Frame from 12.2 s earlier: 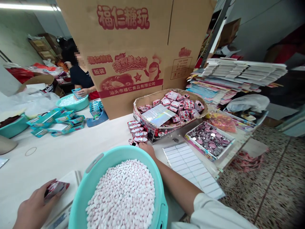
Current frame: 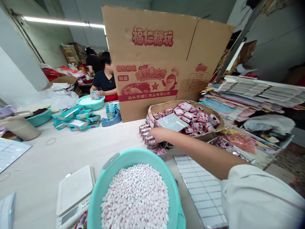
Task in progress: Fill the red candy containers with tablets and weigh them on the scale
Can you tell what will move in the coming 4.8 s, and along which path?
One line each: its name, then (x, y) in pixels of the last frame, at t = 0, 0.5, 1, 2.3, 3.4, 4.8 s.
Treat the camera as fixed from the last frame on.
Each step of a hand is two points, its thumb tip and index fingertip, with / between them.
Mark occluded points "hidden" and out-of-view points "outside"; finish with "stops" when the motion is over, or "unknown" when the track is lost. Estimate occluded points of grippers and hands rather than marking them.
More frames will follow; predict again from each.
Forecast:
red candy container: hidden hidden outside hidden (127, 162) (123, 170)
right hand: (156, 142)/(147, 138) (158, 141)/(150, 139) (176, 173)/(168, 175) outside outside/(125, 209) (153, 153)/(159, 159)

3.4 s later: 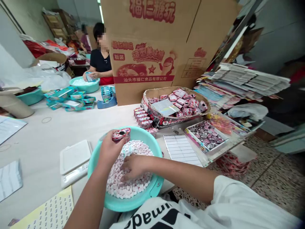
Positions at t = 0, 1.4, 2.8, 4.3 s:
red candy container: (121, 134) (117, 141) (118, 140) (117, 143)
left hand: (124, 138)/(119, 134) (124, 140)/(117, 141) (125, 140)/(118, 139) (120, 145)/(114, 143)
right hand: (119, 184)/(119, 170) (145, 131)/(150, 137) unknown

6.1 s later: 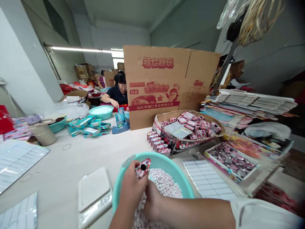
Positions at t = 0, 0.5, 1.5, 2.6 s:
red candy container: (143, 168) (143, 179) (147, 180) (147, 182)
handful of pink-white tablets: hidden (159, 162) (156, 167) (149, 175)
left hand: (144, 171)/(142, 167) (148, 179)/(140, 173) (149, 186)/(146, 180) (149, 186)/(146, 176)
right hand: (138, 177)/(133, 182) (163, 154)/(160, 153) (157, 157)/(155, 159) (154, 158)/(145, 165)

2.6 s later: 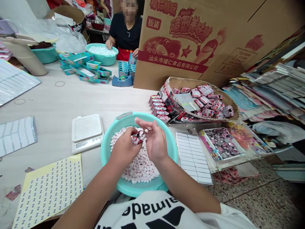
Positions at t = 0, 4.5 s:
red candy container: (137, 138) (141, 147)
left hand: (139, 141)/(138, 134) (145, 152)/(150, 131)
right hand: (153, 120)/(141, 124) (140, 147)/(133, 143)

